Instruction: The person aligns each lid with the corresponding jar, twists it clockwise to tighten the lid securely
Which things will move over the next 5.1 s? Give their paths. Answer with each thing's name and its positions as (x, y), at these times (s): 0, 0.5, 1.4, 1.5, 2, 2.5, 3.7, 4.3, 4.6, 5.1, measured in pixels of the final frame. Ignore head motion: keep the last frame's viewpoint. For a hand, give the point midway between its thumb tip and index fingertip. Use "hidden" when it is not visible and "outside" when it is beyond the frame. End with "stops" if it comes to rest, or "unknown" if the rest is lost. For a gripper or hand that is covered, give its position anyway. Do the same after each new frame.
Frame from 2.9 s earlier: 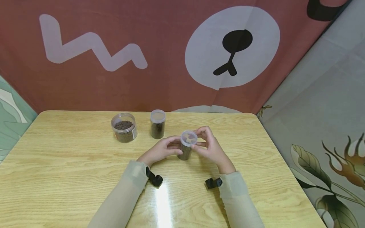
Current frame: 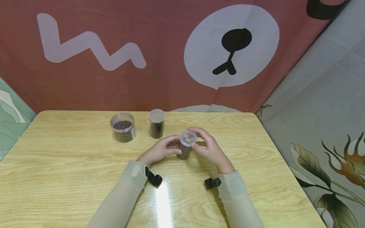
tall clear jar with dark contents: (185, 149) (185, 149) (185, 149) (185, 149) (185, 149) (185, 149) (186, 143) (185, 138) (184, 135) (184, 131)
round translucent plastic lid: (188, 137) (188, 137) (188, 137) (188, 137) (188, 137) (188, 137) (189, 131) (188, 127) (187, 123) (187, 120)
left hand: (185, 145) (185, 145) (185, 145) (185, 145) (185, 145) (185, 145) (184, 139) (183, 135) (182, 132) (182, 129)
right hand: (190, 137) (190, 137) (190, 138) (190, 138) (193, 137) (191, 143) (190, 137) (190, 133) (190, 129) (190, 125)

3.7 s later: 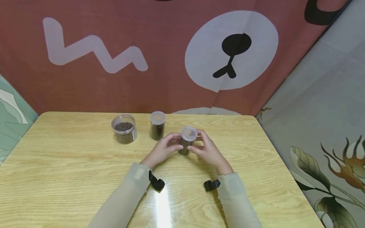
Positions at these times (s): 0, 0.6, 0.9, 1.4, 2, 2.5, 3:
tall clear jar with dark contents: (186, 144) (185, 140) (184, 137) (184, 133) stops
round translucent plastic lid: (189, 132) (188, 129) (188, 125) (187, 122) stops
left hand: (184, 141) (184, 137) (183, 134) (182, 130) (182, 129) (183, 130) (177, 143)
right hand: (191, 139) (190, 135) (190, 131) (190, 127) (190, 125) (190, 126) (193, 127)

